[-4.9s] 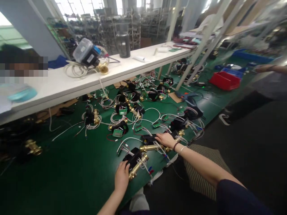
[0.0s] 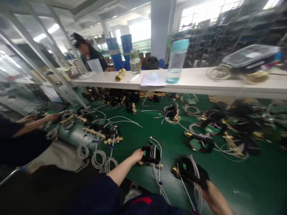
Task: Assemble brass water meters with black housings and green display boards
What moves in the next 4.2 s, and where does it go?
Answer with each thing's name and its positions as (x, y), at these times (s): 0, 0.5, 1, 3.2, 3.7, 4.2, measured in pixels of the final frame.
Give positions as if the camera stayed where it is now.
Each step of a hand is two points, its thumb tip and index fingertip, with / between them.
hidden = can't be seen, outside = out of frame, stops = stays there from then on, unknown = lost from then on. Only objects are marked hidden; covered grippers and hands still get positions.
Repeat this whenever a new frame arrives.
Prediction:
brass water meter with black housing: (112, 135) (112, 135) (105, 133) hidden hidden hidden
brass water meter with black housing: (152, 156) (129, 144) (123, 141) hidden hidden hidden
brass water meter with black housing: (191, 171) (146, 150) (138, 149) hidden hidden hidden
left hand: (145, 152)/(144, 154) (121, 139)/(120, 137) (109, 139)/(107, 134) unknown
right hand: (202, 177)/(201, 179) (152, 151)/(152, 154) (144, 146)/(142, 148) outside outside outside

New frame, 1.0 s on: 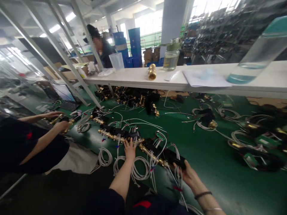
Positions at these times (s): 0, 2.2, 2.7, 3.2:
right hand: (182, 158)/(179, 160) outside unknown

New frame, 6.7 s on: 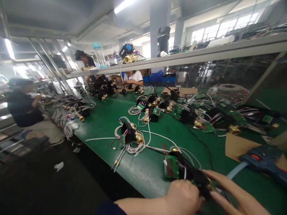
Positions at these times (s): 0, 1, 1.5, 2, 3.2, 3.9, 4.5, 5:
brass meter with open housing and green display board: (131, 134) (163, 133) (131, 91) hidden (221, 203) outside outside outside
brass meter with open housing and green display board: (188, 172) (208, 139) (204, 140) stops
left hand: (200, 207)/(192, 197) (155, 125)/(154, 130) (118, 106)/(130, 103) unknown

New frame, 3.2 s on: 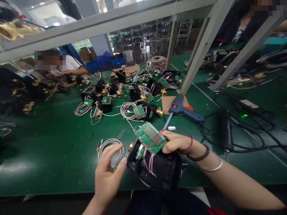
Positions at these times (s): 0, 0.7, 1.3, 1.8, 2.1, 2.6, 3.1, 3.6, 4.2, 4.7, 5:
brass meter with open housing and green display board: (155, 162) (158, 174) (159, 176) (160, 177) (160, 175) (157, 157) (157, 155) (161, 152) (161, 151) (162, 149) (162, 148)
left hand: (125, 159)/(124, 150) (130, 158)/(132, 156) (136, 161)/(137, 167) (133, 160)/(136, 166) (134, 154)/(137, 160) (146, 155)/(148, 154) (149, 149)/(150, 150) (150, 147)/(153, 151) (152, 148)/(154, 153) (152, 140)/(156, 137) (149, 138)/(150, 139)
right hand: (163, 152)/(156, 151) (164, 163)/(156, 162) (163, 167)/(152, 166) (164, 166)/(153, 164) (164, 162)/(156, 161) (162, 149)/(154, 145) (162, 148)/(152, 140) (164, 146)/(156, 139) (166, 144)/(162, 127) (166, 141)/(162, 126) (167, 142)/(165, 127)

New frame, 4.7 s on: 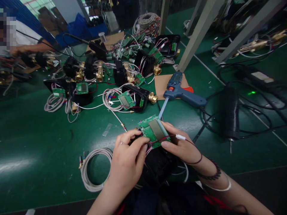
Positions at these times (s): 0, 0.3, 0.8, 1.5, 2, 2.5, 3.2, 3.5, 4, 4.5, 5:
brass meter with open housing and green display board: (155, 155) (155, 155) (156, 155) (158, 161) (157, 158) (157, 158) (157, 161) (159, 165) (160, 178) (156, 172) (165, 184)
left hand: (141, 143)/(147, 139) (137, 142)/(139, 143) (145, 146)/(147, 149) (148, 154)/(148, 157) (149, 154)/(150, 154) (150, 155)/(155, 155) (141, 166)/(149, 170) (129, 162)/(141, 157) (143, 150)/(149, 146) (136, 138)/(138, 137) (158, 178)/(158, 133)
right hand: (160, 143)/(154, 122) (161, 145)/(158, 124) (164, 144)/(160, 124) (165, 145)/(158, 128) (160, 143)/(156, 122) (162, 140)/(155, 123) (164, 142)/(159, 124) (168, 148)/(161, 129) (181, 164)/(169, 135) (173, 147)/(164, 132) (220, 185)/(201, 177)

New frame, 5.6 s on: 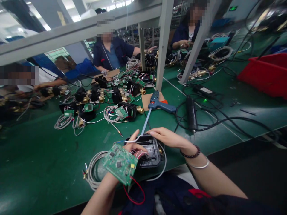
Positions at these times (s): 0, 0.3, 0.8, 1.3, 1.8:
brass meter with open housing and green display board: (144, 152) (144, 152) (144, 154) (135, 139) (143, 149)
left hand: (143, 151)/(144, 140) (144, 154)/(144, 143) (149, 173)/(146, 144) (125, 145)/(125, 139) (133, 163)/(132, 142)
right hand: (147, 133)/(145, 138) (158, 119)/(153, 121) (164, 121)/(156, 130) (148, 141)/(146, 140) (143, 138)/(140, 137)

